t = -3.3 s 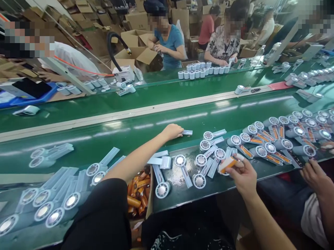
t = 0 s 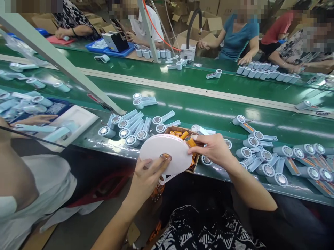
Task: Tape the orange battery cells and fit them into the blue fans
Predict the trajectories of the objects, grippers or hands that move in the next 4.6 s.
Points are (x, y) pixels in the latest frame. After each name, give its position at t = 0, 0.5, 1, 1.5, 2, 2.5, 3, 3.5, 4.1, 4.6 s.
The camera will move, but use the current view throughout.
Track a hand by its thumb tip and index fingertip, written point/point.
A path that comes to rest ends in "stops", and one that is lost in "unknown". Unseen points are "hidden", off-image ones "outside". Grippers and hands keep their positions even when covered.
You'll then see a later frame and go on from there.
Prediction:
white tape roll: (165, 156) (176, 161) (174, 158) (165, 158) (165, 158) (165, 158) (165, 158) (165, 158) (166, 147) (171, 155)
light blue handheld fan: (227, 144) (227, 144) (227, 144) (227, 156) (222, 122) (225, 123) (228, 124) (228, 116) (242, 120) (242, 120)
orange battery cell: (191, 142) (204, 149) (298, 113) (266, 168) (268, 152) (232, 122) (233, 122) (240, 123) (248, 125) (248, 125)
left hand: (155, 168)/(169, 157) (171, 172)/(184, 164) (169, 176)/(181, 162) (228, 155)/(227, 156) (220, 120)/(219, 122) (227, 118)/(226, 118) (231, 120)/(230, 119) (224, 125)/(222, 122) (164, 169)/(166, 153) (161, 169)/(171, 160)
right hand: (187, 149)/(196, 148) (203, 156)/(200, 151) (290, 126)/(290, 120) (274, 168)/(285, 159) (277, 151)/(282, 142) (233, 124)/(231, 122) (236, 125)/(234, 123) (232, 122)/(231, 123) (191, 150)/(192, 149) (190, 150)/(194, 142)

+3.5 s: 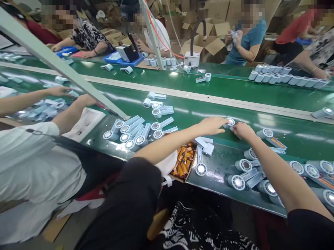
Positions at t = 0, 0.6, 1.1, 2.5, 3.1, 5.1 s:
white tape roll: (167, 163) (161, 155) (164, 164) (171, 164) (171, 164) hidden
light blue handheld fan: (231, 124) (272, 135) stops
light blue handheld fan: (245, 165) (245, 165) (245, 165) (227, 133) (227, 129) (239, 130)
orange battery cell: (246, 132) (257, 136) stops
orange battery cell: hidden hidden (174, 162) (332, 176) (232, 128) (245, 136)
left hand: (220, 135)/(219, 132) (157, 176)/(160, 161) (152, 177)/(162, 169) (218, 137)/(219, 138) (224, 127)/(224, 127) unknown
right hand: (234, 130)/(233, 131) (185, 158)/(187, 158) (178, 161)/(184, 153) (314, 178)/outside (229, 133)/(228, 129) (179, 159)/(176, 160)

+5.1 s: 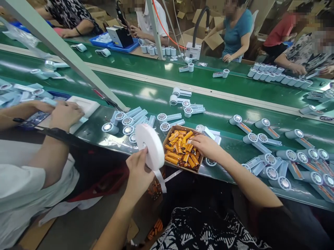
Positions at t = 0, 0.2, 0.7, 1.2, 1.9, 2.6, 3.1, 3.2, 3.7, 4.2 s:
white tape roll: hidden (162, 150) (168, 148) (181, 149) (181, 149) (181, 149) (157, 143) (161, 144) (176, 153) (181, 156)
light blue handheld fan: (192, 111) (192, 111) (192, 111) (192, 111) (205, 120) (205, 118) (223, 123) stops
orange battery cell: hidden (187, 138) (212, 145) (265, 121) (221, 108) (225, 116) (233, 129) stops
orange battery cell: hidden hidden hidden hidden hidden hidden hidden (195, 144) (196, 145) (218, 144)
right hand: (190, 151)/(187, 152) (191, 146)/(187, 146) (193, 142)/(192, 137) (259, 124)/(266, 115) (211, 118)/(209, 115) (210, 120)/(210, 120) (194, 160)/(196, 155) (193, 161)/(194, 153) (196, 158)/(194, 146) (216, 148)/(218, 141)

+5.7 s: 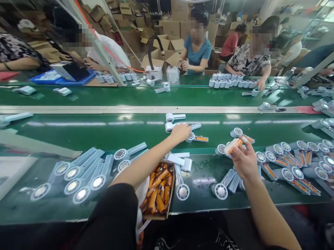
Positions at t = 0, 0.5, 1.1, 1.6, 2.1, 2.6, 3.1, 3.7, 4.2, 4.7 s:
white tape roll: (142, 192) (142, 192) (142, 192) (142, 192) (142, 192) (142, 192) (142, 192) (113, 199) (98, 222) (97, 205)
light blue handheld fan: (192, 127) (208, 126) (212, 131) (216, 130) (214, 128) (217, 129) stops
light blue handheld fan: (170, 127) (170, 127) (170, 127) (170, 127) (170, 127) (180, 127) (147, 136) stops
light blue handheld fan: (174, 117) (174, 117) (174, 117) (174, 117) (174, 117) (185, 115) (166, 132) (174, 141) stops
orange battery cell: (234, 146) (250, 157) (220, 126) hidden hidden hidden (226, 133) stops
left hand: (189, 132)/(187, 134) (205, 129)/(203, 128) (208, 133)/(209, 135) (214, 129)/(212, 131) (214, 126)/(214, 124) (173, 134)/(174, 129) (154, 118)/(153, 111) (95, 223)/(120, 201) outside (109, 232)/(85, 222)
right hand: (236, 150)/(241, 140) (248, 159)/(251, 151) (218, 130)/(216, 126) (217, 135)/(214, 135) (217, 133)/(217, 134) (187, 121)/(186, 116) (169, 144)/(166, 136) (134, 196)/(125, 202) outside (147, 201)/(143, 193)

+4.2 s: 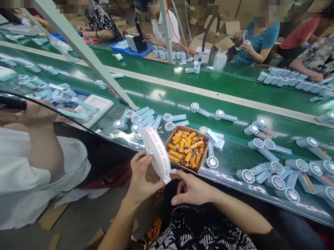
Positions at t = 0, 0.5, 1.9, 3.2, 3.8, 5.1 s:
white tape roll: (156, 154) (153, 145) (219, 130) (181, 148) (182, 141) (182, 141)
light blue handheld fan: (224, 116) (224, 116) (224, 116) (224, 116) (254, 123) (261, 127)
orange battery cell: hidden (187, 145) (249, 126) (295, 131) (271, 119) (267, 129)
left hand: (161, 174)/(153, 157) (162, 163)/(153, 149) (211, 147)/(205, 121) (185, 153)/(181, 147) (243, 128)/(244, 129) (252, 126)/(255, 125)
right hand: (172, 206)/(167, 182) (187, 156)/(184, 150) (254, 123)/(246, 120) (306, 127)/(316, 121) (264, 122)/(263, 121) (263, 133)/(260, 134)

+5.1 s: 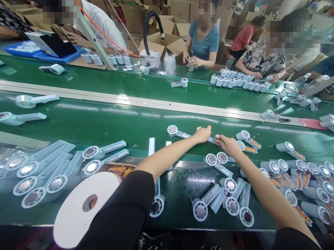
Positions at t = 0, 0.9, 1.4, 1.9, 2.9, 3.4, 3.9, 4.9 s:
white tape roll: (88, 205) (88, 205) (88, 205) (86, 208) (43, 227) (73, 224) (67, 223) (82, 212)
light blue handheld fan: (176, 131) (176, 131) (176, 131) (176, 131) (176, 131) (176, 131) (176, 131) (211, 137)
light blue handheld fan: (210, 139) (216, 142) (215, 140) (197, 172) stops
orange battery cell: (218, 139) (227, 141) (221, 151) (207, 177) stops
orange battery cell: hidden hidden hidden hidden (131, 189) (112, 219) (127, 199) (245, 169)
left hand: (207, 135)/(210, 133) (212, 135)/(215, 132) (219, 138)/(221, 132) (103, 233)/(107, 199) (58, 249)/(49, 229) (79, 241)/(90, 220) (107, 228)/(94, 209) (208, 141)/(209, 140)
right hand: (217, 141)/(216, 142) (226, 140)/(225, 142) (216, 140)/(218, 134) (171, 176)/(176, 167) (128, 200)/(130, 193) (88, 242)/(120, 208) (113, 220)/(137, 188) (240, 173)/(252, 162)

